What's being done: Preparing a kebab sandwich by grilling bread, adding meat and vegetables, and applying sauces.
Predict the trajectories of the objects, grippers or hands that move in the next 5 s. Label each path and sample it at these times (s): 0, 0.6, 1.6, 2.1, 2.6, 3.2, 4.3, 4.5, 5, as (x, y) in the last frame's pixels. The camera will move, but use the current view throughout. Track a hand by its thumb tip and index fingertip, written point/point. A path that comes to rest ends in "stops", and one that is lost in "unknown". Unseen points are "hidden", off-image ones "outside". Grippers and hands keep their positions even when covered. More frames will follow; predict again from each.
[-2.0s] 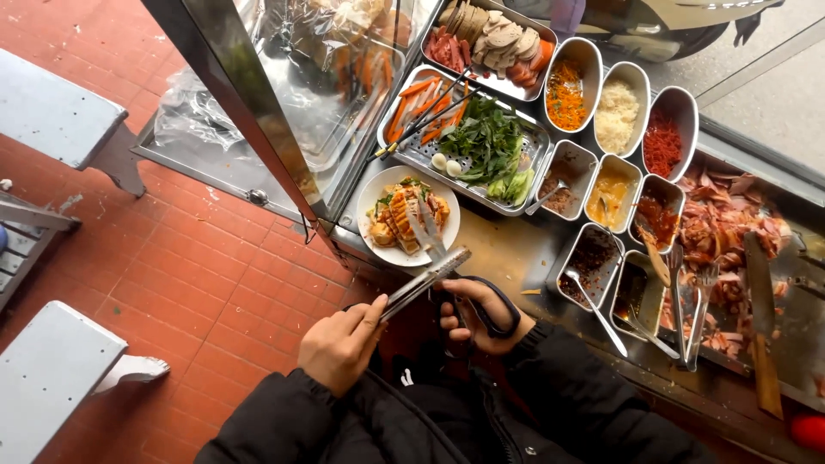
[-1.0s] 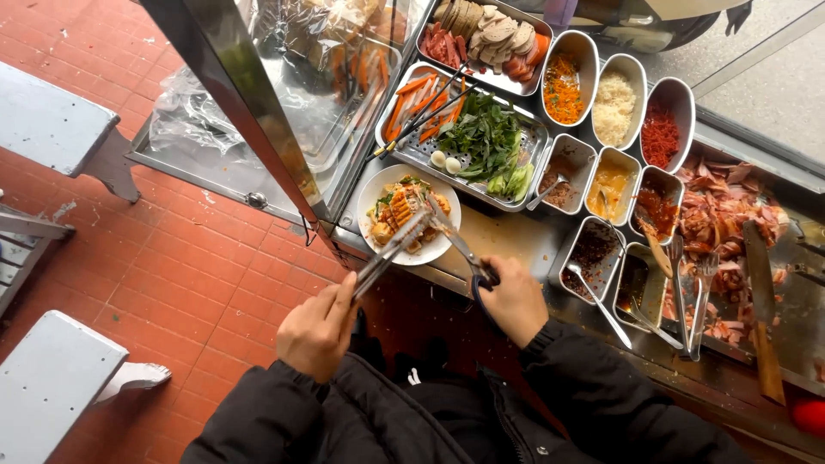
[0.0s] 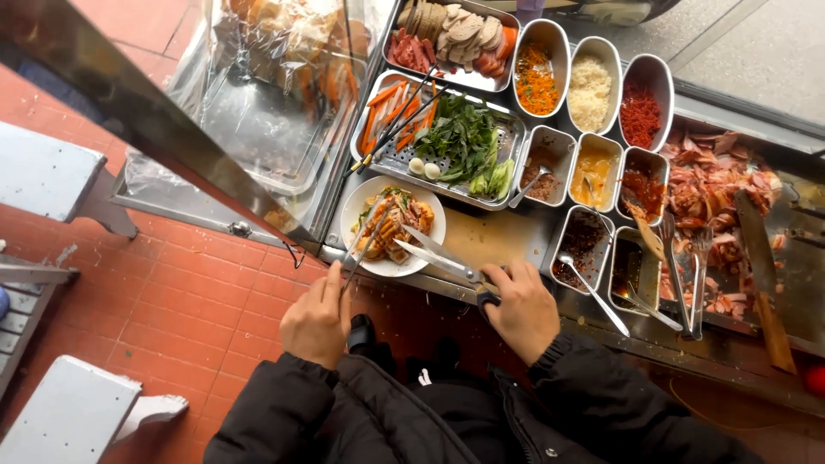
black-handled scissors: (462, 271) (508, 306) (463, 267) (460, 270) (470, 265) (467, 264) (462, 265) (466, 262) (456, 270)
plain metal tongs: (363, 241) (414, 117) (383, 229) (382, 227) (382, 223) (384, 224) (383, 220) (374, 225) (383, 218)
peeled quail egg: (416, 166) (416, 166) (402, 219) (402, 217) (401, 219) (403, 218) (415, 192) stops
left hand: (352, 285)/(344, 259) (378, 157)/(372, 153) (340, 250)/(348, 232) (338, 243)/(347, 226) (335, 233)/(342, 229) (341, 234)/(344, 227) (341, 232)/(347, 220) (332, 242)/(338, 230) (342, 231)/(343, 226)
right hand: (487, 300)/(486, 274) (530, 335)/(526, 311) (454, 286)/(458, 277) (449, 290)/(454, 282) (457, 287)/(467, 275) (454, 282)/(461, 273) (449, 286)/(457, 274) (453, 285)/(463, 271) (460, 294)/(466, 273)

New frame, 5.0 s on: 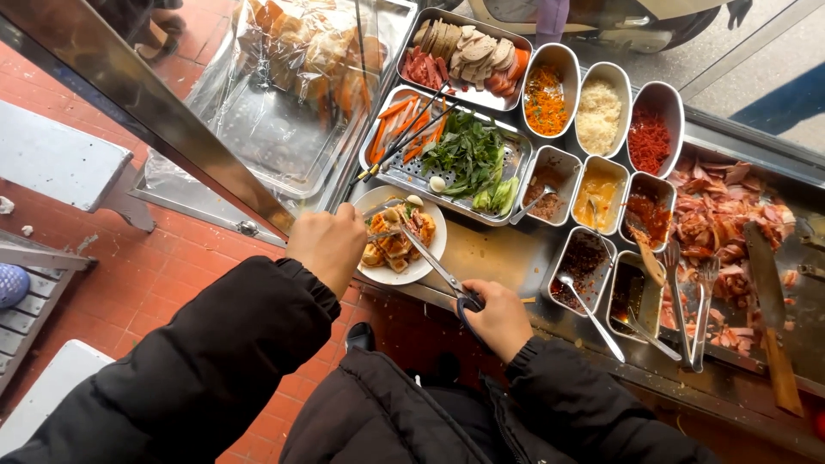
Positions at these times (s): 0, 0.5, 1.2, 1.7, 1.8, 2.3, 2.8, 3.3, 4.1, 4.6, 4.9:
black-handled scissors: (451, 282) (466, 296) (499, 330) (469, 309) (466, 305) (455, 288) (458, 276) (460, 310) (490, 287) (501, 288) (501, 288)
plain metal tongs: (380, 226) (386, 189) (436, 187) (391, 232) (390, 241) (385, 244) (381, 233) (390, 259) (417, 288) (468, 258) (548, 275)
peeled quail egg: (437, 183) (437, 183) (423, 210) (413, 231) (411, 239) (402, 240) (405, 229) stops
left hand: (339, 236)/(341, 232) (349, 205)/(351, 200) (414, 168)/(405, 184) (348, 233)/(351, 244) (345, 245)/(351, 249) (344, 248)/(347, 249) (340, 242)/(343, 243) (356, 284)/(359, 276) (410, 335)/(397, 321) (461, 309)/(462, 290) (443, 328)/(446, 319)
right hand: (453, 306)/(461, 287) (461, 319)/(474, 301) (493, 346)/(502, 331) (459, 330)/(464, 319) (452, 325)/(457, 310) (445, 311)/(452, 300) (444, 299)/(456, 288) (449, 325)/(456, 317) (502, 316)/(506, 289) (469, 332)/(466, 303) (550, 335)/(560, 311)

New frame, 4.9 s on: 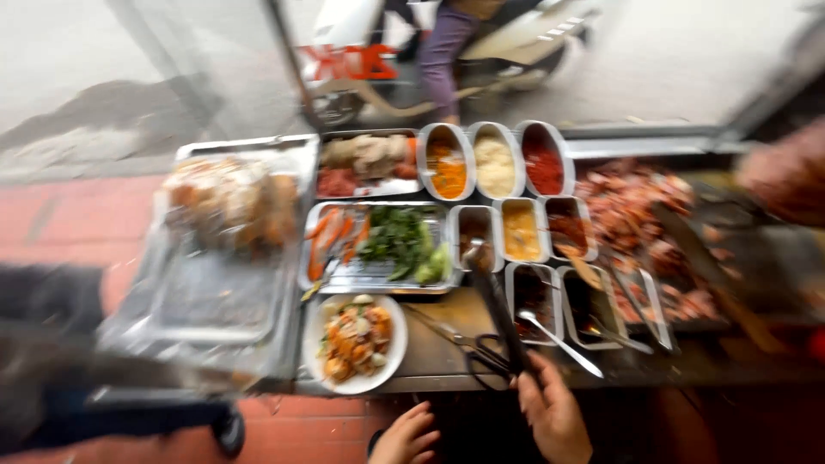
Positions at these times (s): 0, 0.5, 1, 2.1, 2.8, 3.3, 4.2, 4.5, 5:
plain metal tongs: (500, 322) (692, 291) (692, 310) stops
metal cash drawer: hidden hidden (439, 423) outside stops
left hand: (430, 413)/(434, 401) (423, 436)/(419, 397) outside outside outside outside outside outside outside
right hand: (522, 381)/(525, 352) (700, 319)/(703, 317) (693, 330)/(715, 332) outside outside outside outside outside (493, 443)/(489, 441)

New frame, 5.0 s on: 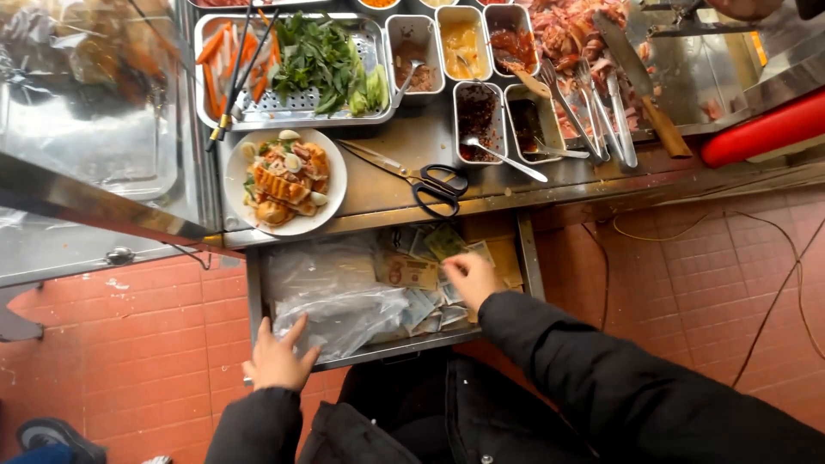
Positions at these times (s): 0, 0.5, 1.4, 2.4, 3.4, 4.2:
brown paper sheet: hidden hidden (403, 419) outside outside outside
left hand: (321, 354)/(303, 321) (360, 411)/(347, 378) (378, 445)/(365, 432) outside outside outside
right hand: (443, 267)/(439, 267) (477, 242)/(473, 236) (416, 421)/(414, 445) outside outside outside

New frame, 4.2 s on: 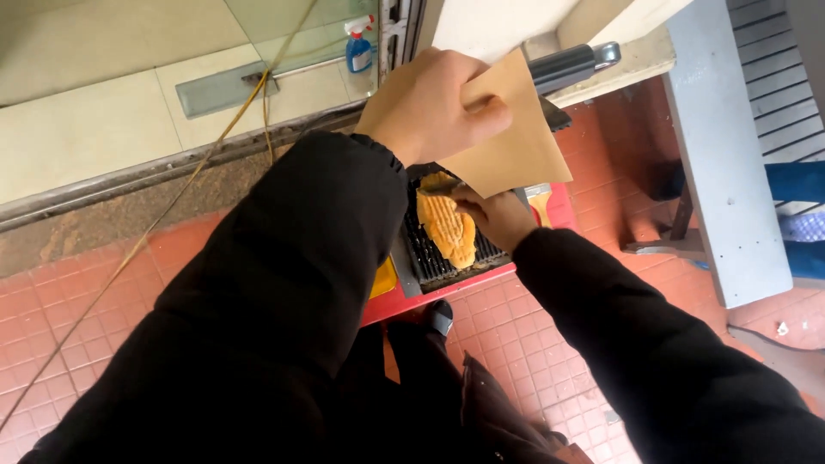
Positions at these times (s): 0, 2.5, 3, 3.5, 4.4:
slotted metal tongs: hidden outside outside outside (516, 316)
brown paper sheet: (503, 135) hidden hidden hidden (502, 164)
sandwich press lid: (548, 84) hidden hidden (528, 249) (525, 109)
dark basting brush: (445, 189) hidden hidden hidden (436, 303)
right hand: (459, 211)/(455, 201) outside outside outside (528, 349)/(523, 345)

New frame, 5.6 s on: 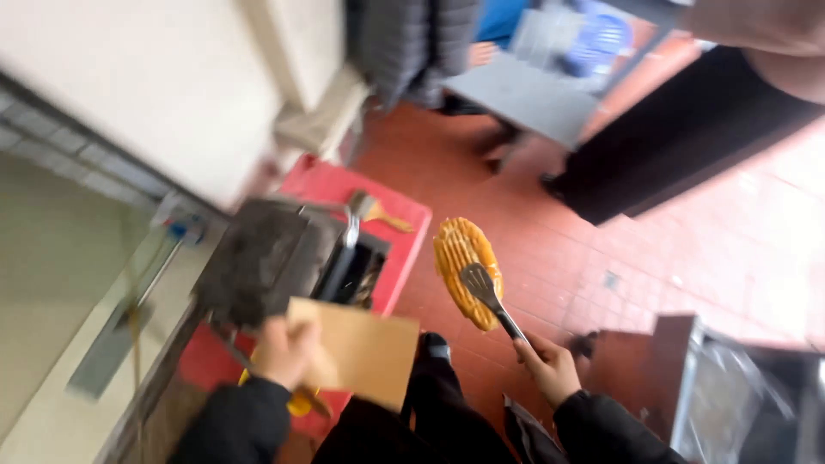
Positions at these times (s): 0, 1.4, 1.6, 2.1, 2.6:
slotted metal tongs: (496, 307) outside outside outside outside
brown paper sheet: (358, 352) (773, 435) (777, 446) (790, 415) (767, 449)
grilled bread roll: (467, 272) outside outside outside outside
left hand: (309, 319)/(309, 332) (793, 426)/(770, 402) (803, 444)/(775, 443) (821, 415)/(809, 417) (798, 457)/(768, 449)
right hand: (516, 343)/(509, 339) outside outside outside outside

